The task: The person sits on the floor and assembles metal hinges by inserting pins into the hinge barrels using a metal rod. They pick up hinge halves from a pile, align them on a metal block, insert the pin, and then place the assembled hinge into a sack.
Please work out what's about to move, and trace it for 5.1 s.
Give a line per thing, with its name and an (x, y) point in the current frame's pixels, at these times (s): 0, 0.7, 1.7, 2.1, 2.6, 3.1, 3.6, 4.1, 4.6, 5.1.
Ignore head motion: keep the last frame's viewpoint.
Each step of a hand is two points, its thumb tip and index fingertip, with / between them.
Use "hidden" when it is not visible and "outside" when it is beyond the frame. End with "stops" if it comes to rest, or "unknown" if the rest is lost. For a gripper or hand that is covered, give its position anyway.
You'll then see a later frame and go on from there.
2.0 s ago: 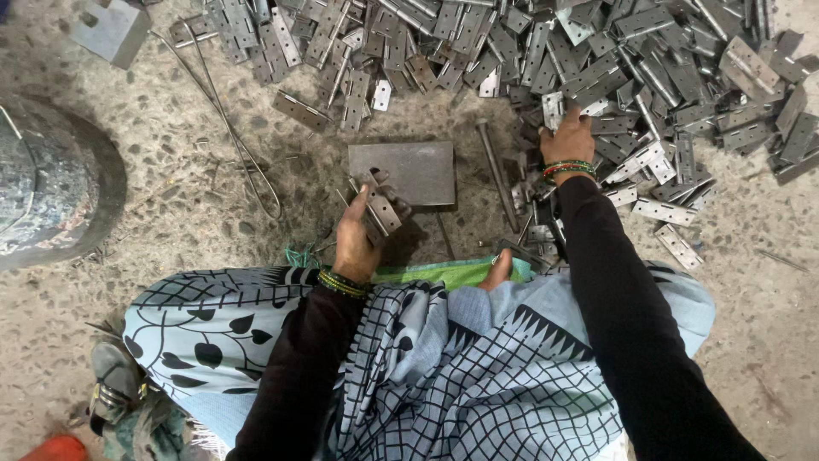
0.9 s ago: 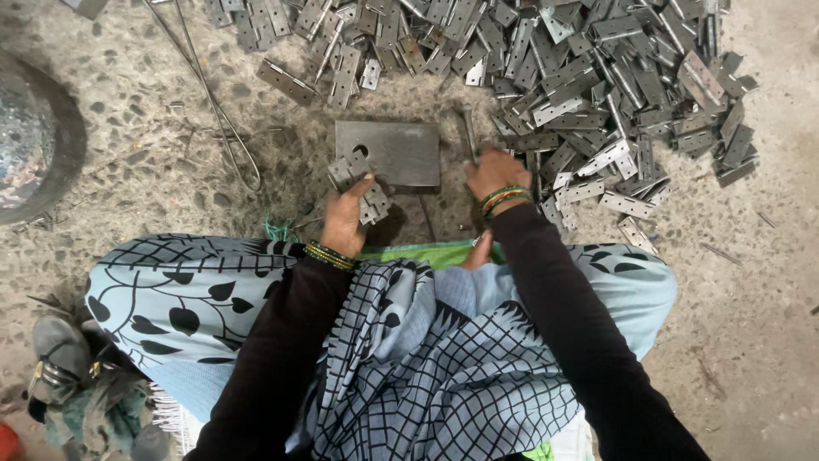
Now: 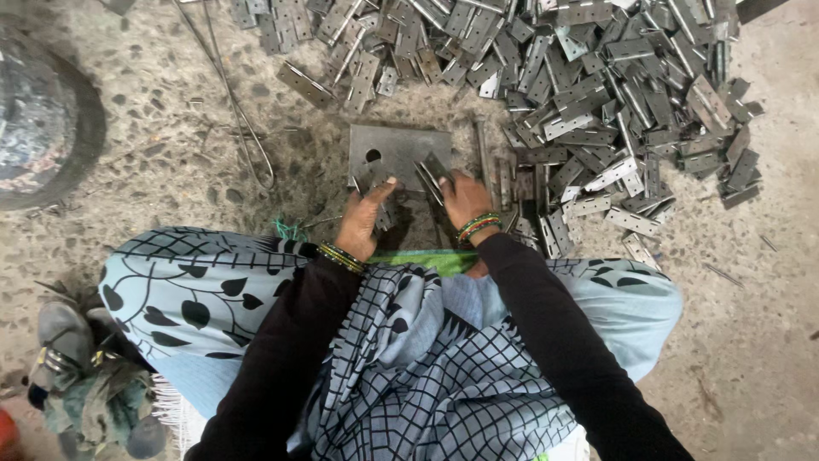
bunch of steel hinges: (375, 190) (389, 190) (396, 195) (391, 191) (401, 197) (381, 184) (383, 189) (387, 187) (396, 187) (382, 178)
steel hinge: (433, 177) (415, 167) hidden hidden hidden hidden hidden hidden hidden hidden
steel hinge: hidden hidden (505, 160) (562, 171) (491, 128) (409, 176) (423, 182) hidden hidden hidden
steel hinge: hidden hidden hidden hidden hidden hidden hidden hidden (481, 164) (371, 164)
left hand: (394, 181)/(384, 179) (386, 179)/(388, 173) (404, 184)/(409, 179) (403, 186)/(405, 180) (409, 178)/(409, 172) (404, 179)/(401, 168) (406, 181)/(403, 175) (405, 181)/(400, 175) (397, 180)/(402, 178) (395, 178)/(397, 166)
right hand: (444, 172)/(451, 176) (423, 181)/(437, 190) (503, 177)/(510, 164) (551, 185)/(575, 176) (503, 150)/(517, 143) (429, 217)/(434, 190) (444, 185)/(438, 182) (492, 187)/(509, 175) (494, 167)/(500, 157) (571, 179)/(584, 149)

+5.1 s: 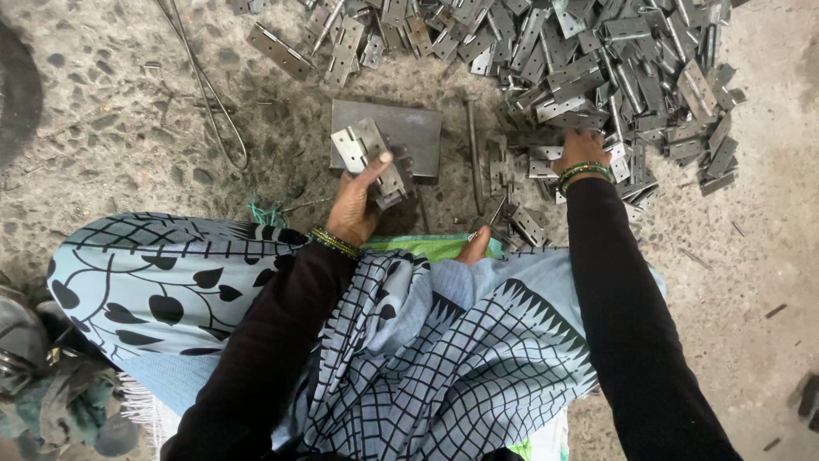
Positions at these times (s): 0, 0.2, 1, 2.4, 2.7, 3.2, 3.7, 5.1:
bunch of steel hinges: (371, 161) (370, 164) (361, 167) (360, 168) (359, 169) (363, 171) (360, 172) (403, 136)
steel hinge: (545, 161) (538, 164) (410, 164) hidden hidden hidden hidden hidden
steel hinge: hidden hidden hidden (525, 160) (525, 100) (425, 146) (396, 154) hidden
left hand: (386, 163)/(387, 149) (386, 160)/(387, 151) (380, 163)/(376, 153) (374, 159)/(370, 147) (373, 162)/(368, 148) (374, 161)/(374, 154) (374, 161)/(373, 152) (422, 156)/(408, 115)
right hand: (557, 165)/(571, 134) (543, 165)/(559, 142) (428, 174)/(435, 150) (518, 162)/(533, 139) (508, 107)/(523, 70) (430, 167)/(439, 145) (419, 164)/(419, 149) (471, 141)/(479, 146)

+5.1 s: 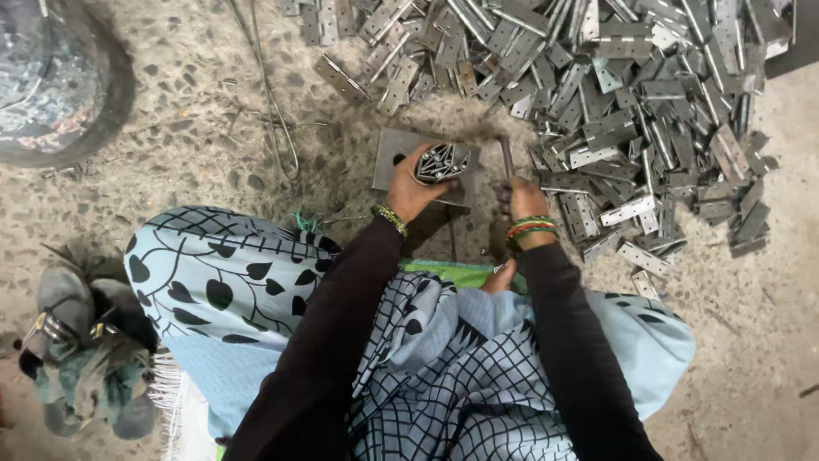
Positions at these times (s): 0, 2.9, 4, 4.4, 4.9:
small bunch of steel hinges: hidden (545, 169) (422, 175) (437, 179) (433, 185)
right hand: (502, 176)/(509, 181) (547, 188)/(561, 155) (439, 203)/(445, 192) (460, 188)/(453, 188) (526, 253)/(530, 240)

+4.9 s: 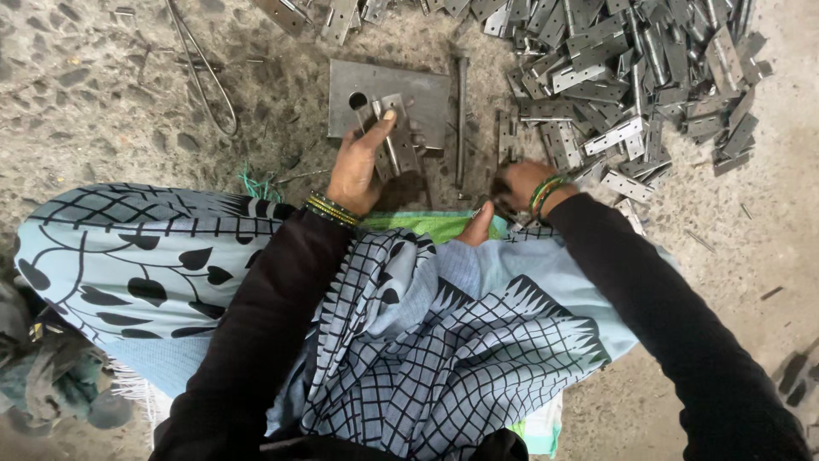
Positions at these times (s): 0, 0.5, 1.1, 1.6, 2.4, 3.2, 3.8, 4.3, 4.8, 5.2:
small bunch of steel hinges: (389, 136) (373, 138) (366, 164) (365, 148) (365, 154) (360, 143) (354, 140) (367, 145) (366, 148) (357, 137)
steel hinge: (504, 195) (525, 88) (402, 133) (396, 134) hidden hidden hidden hidden hidden hidden
steel hinge: hidden hidden hidden hidden (509, 36) (390, 120) (382, 119) (471, 68) (419, 104) (384, 120)
left hand: (388, 119)/(398, 113) (374, 114)/(385, 112) (390, 130)/(382, 130) (394, 138)/(382, 126) (367, 119)/(377, 124) (391, 128)/(376, 116) (382, 129)/(364, 116) (366, 111)/(376, 118) (374, 115)/(371, 117) (387, 126)/(372, 112)
right hand: (502, 197)/(505, 182) (517, 99)/(536, 71) (419, 150)/(421, 119) (408, 163)/(407, 146) (479, 85)/(473, 72) (413, 146)/(415, 146) (409, 139)/(407, 140) (464, 91)/(461, 86) (423, 115)/(429, 134) (405, 147)/(407, 140)

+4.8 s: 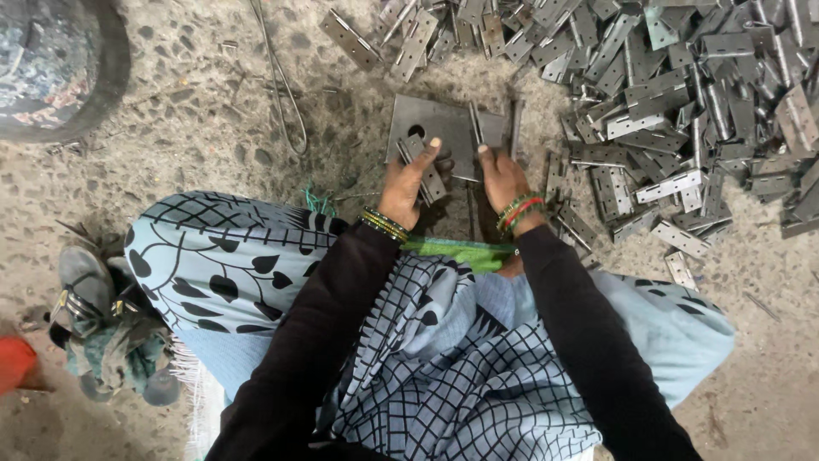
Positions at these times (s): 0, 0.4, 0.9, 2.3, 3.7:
small bunch of steel hinges: (422, 168) (419, 160) (424, 165) (407, 139) (411, 137)
steel hinge: (479, 131) (444, 145) (441, 151) (478, 136) (477, 99)
left hand: (436, 139)/(431, 139) (446, 152)/(433, 135) (440, 156)/(433, 144) (401, 127)/(376, 97) (466, 91)/(479, 72)
right hand: (481, 141)/(483, 159) (461, 172)/(463, 165) (462, 173)/(466, 161) (488, 149)/(496, 145) (502, 171)/(525, 162)

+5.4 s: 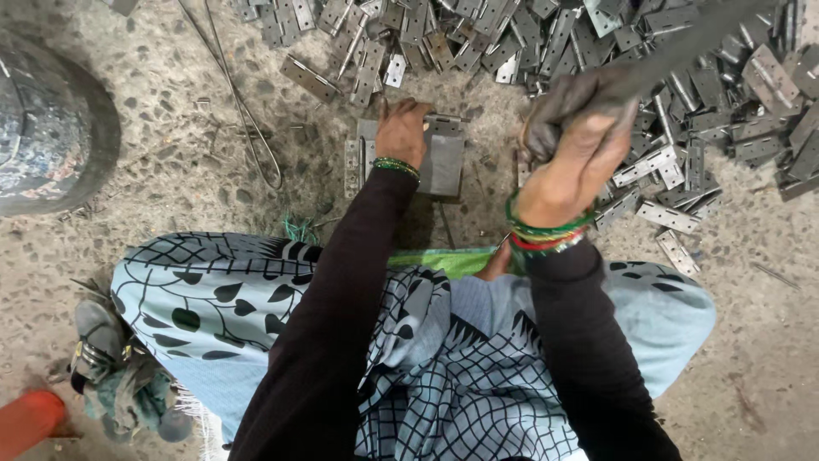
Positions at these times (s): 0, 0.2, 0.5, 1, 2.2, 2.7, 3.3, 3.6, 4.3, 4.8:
long metal rod with bolt head: (672, 58) (460, 152) (554, 43) (480, 144) (477, 112) (541, 68) (494, 112) (620, 66) (548, 47) (459, 135)
steel hinge: (438, 125) (433, 118) (445, 129) (442, 136) (409, 139) (412, 140) (419, 134) (420, 130) (418, 131) (414, 142)
left hand: (414, 128)/(429, 104) (417, 120)/(430, 102) (427, 131)/(434, 112) (421, 132)/(427, 121) (399, 162)/(395, 151) (402, 167)/(388, 140) (407, 153)/(406, 135) (409, 152)/(399, 145) (411, 153)/(402, 144) (399, 165)/(397, 148)
right hand: (589, 120)/(543, 126) (450, 162)/(445, 184) (545, 118)/(517, 132) (463, 180)/(467, 201) (460, 146)/(464, 157) (528, 151)/(512, 140) (492, 151)/(492, 153) (587, 133)/(555, 118) (525, 132)/(511, 130) (474, 165)/(483, 173)

